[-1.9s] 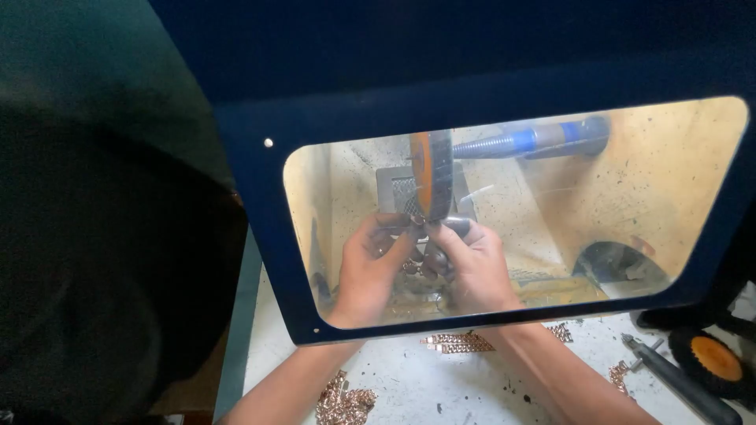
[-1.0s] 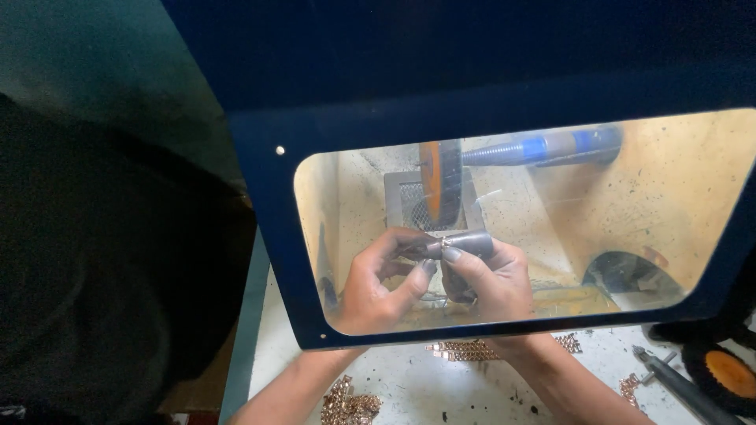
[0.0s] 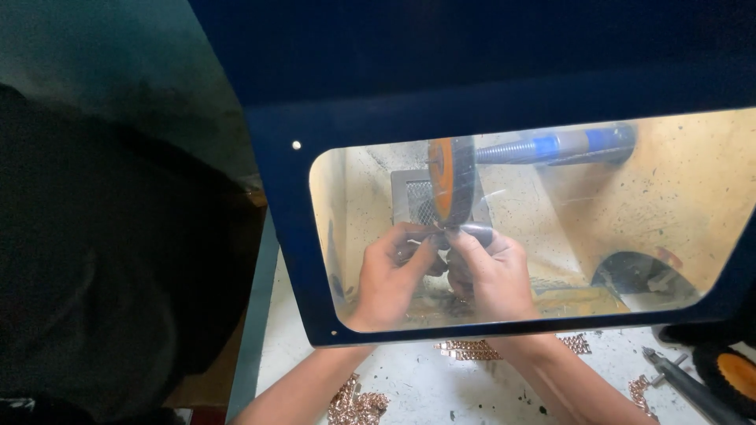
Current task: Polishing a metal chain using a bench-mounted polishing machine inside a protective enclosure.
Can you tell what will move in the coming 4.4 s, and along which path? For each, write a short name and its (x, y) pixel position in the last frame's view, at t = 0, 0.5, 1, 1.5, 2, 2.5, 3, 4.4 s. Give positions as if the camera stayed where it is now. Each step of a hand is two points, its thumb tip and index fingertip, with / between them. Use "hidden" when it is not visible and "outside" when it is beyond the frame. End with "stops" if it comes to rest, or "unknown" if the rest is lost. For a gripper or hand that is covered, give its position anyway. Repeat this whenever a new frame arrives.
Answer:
rose-gold link chain: (444, 234) (449, 247) (460, 262) (464, 267) (454, 256) (449, 242) (439, 228) (439, 252)
left hand: (435, 241)/(441, 233) (440, 265)/(441, 243) (446, 289)/(446, 252) (457, 291)/(453, 255) (438, 254)/(443, 242) (438, 239)/(433, 227) (441, 222)/(439, 221) (433, 256)/(434, 242)
right hand: (446, 228)/(444, 253) (449, 249)/(442, 263) (467, 270)/(452, 270) (471, 275)/(460, 272) (448, 259)/(442, 250) (448, 241)/(474, 283) (443, 230)/(471, 263) (441, 260)/(428, 251)

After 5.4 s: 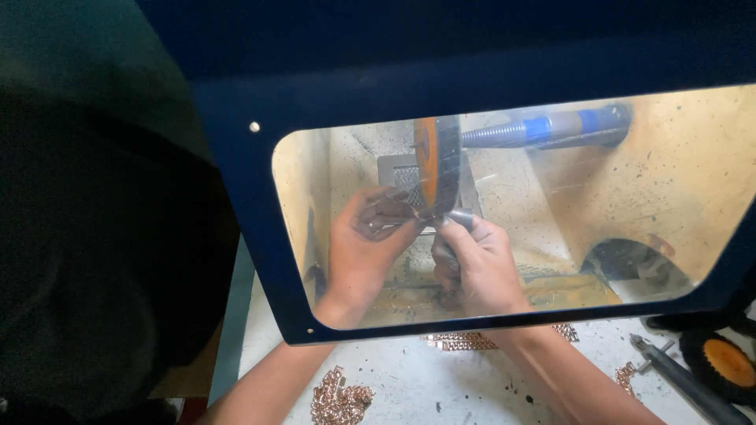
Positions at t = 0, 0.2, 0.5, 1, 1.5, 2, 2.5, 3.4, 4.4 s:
rose-gold link chain: (429, 220) (433, 222) (428, 216) (487, 195) (451, 216) (436, 223) (461, 205) (450, 214) (430, 218)
green polishing compound bar: (459, 233) (459, 233) (459, 233) (459, 233) (436, 247) (409, 242) (421, 236) (388, 221) hidden
left hand: (423, 222)/(400, 188) (427, 223)/(405, 193) (425, 220)/(397, 196) (439, 255)/(432, 219) (425, 254)/(423, 216) (424, 230)/(400, 202) (446, 223)/(420, 196) (397, 220)/(381, 197) (423, 228)/(423, 212)
right hand: (435, 218)/(443, 246) (438, 220)/(441, 249) (436, 217)/(435, 244) (497, 200)/(509, 221) (464, 233)/(467, 234) (443, 219)/(436, 237) (465, 211)/(451, 206) (451, 218)/(437, 218) (438, 222)/(446, 241)

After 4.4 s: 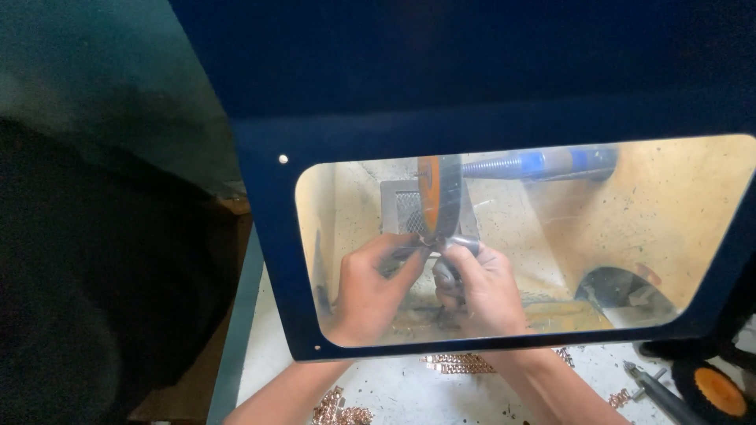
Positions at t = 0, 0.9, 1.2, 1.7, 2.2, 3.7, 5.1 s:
rose-gold link chain: (433, 243) (435, 258) (437, 259) (446, 263) (438, 249) (437, 247) (441, 254)
left hand: (427, 253)/(427, 237) (423, 257)/(430, 254) (434, 268)/(433, 255) (427, 265)/(421, 244) (436, 243)/(419, 224) (430, 252)/(422, 236) (435, 261)/(431, 244)
right hand: (441, 247)/(449, 266) (433, 256)/(428, 253) (437, 261)/(446, 249) (435, 267)/(453, 225) (436, 248)/(477, 199) (437, 258)/(484, 207) (442, 266)/(484, 218)

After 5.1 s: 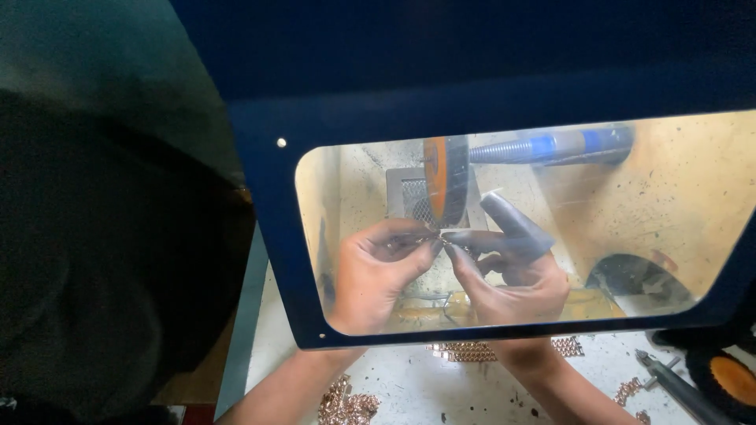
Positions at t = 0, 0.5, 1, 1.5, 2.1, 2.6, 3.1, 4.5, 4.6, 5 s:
left hand: (440, 247)/(436, 231) (444, 228)/(437, 221) (437, 243)/(430, 230) (442, 225)/(431, 223) (437, 244)/(430, 233) (439, 225)/(428, 231) (437, 242)/(430, 223) (440, 245)/(430, 232) (437, 236)/(425, 229) (439, 225)/(427, 226)
right hand: (447, 253)/(490, 203) (448, 233)/(480, 191) (446, 246)/(481, 195) (445, 232)/(475, 190) (447, 245)/(477, 195) (449, 234)/(478, 188) (445, 247)/(482, 191) (451, 251)/(492, 198) (452, 244)/(492, 194) (443, 236)/(477, 191)

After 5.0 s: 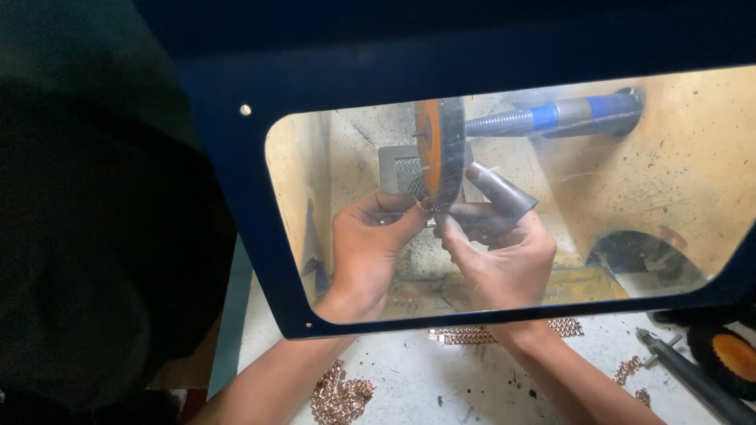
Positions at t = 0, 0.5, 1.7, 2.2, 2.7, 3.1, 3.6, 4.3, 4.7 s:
rose-gold link chain: (432, 209) (443, 216) (442, 219) (450, 216) (443, 216) (448, 220) (446, 211) stops
left hand: (434, 205)/(420, 206) (437, 226)/(426, 216) (432, 224)/(427, 207) (434, 219)/(425, 214) (432, 211)/(423, 204) (440, 229)/(432, 215) (439, 203)/(430, 202) (436, 220)/(428, 210) (437, 202)/(429, 209)
right hand: (437, 216)/(473, 167) (451, 230)/(490, 174) (451, 234)/(492, 177) (452, 226)/(493, 173) (440, 222)/(481, 172) (449, 232)/(497, 175) (440, 209)/(478, 166) (442, 222)/(486, 168) (439, 208)/(475, 162)

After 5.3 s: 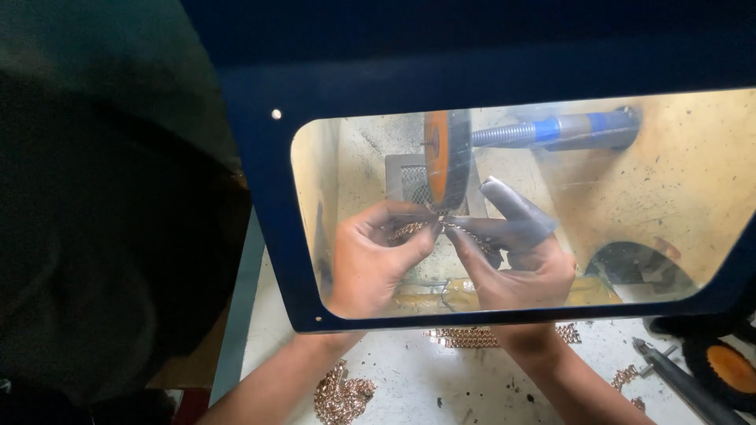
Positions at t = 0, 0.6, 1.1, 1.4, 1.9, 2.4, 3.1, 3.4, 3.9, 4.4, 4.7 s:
left hand: (444, 232)/(436, 213) (437, 209)/(431, 207) (441, 229)/(432, 205) (443, 219)/(428, 206) (440, 217)/(424, 205) (440, 230)/(428, 204) (441, 224)/(416, 186) (443, 232)/(424, 189) (437, 211)/(412, 196) (448, 236)/(420, 182) (446, 234)/(420, 188)
right hand: (449, 240)/(476, 210) (445, 222)/(479, 181) (454, 237)/(472, 221) (454, 226)/(483, 190) (449, 227)/(455, 217) (450, 238)/(500, 182) (450, 231)/(471, 203) (452, 240)/(497, 185) (446, 227)/(485, 184) (449, 245)/(498, 202) (455, 242)/(499, 202)

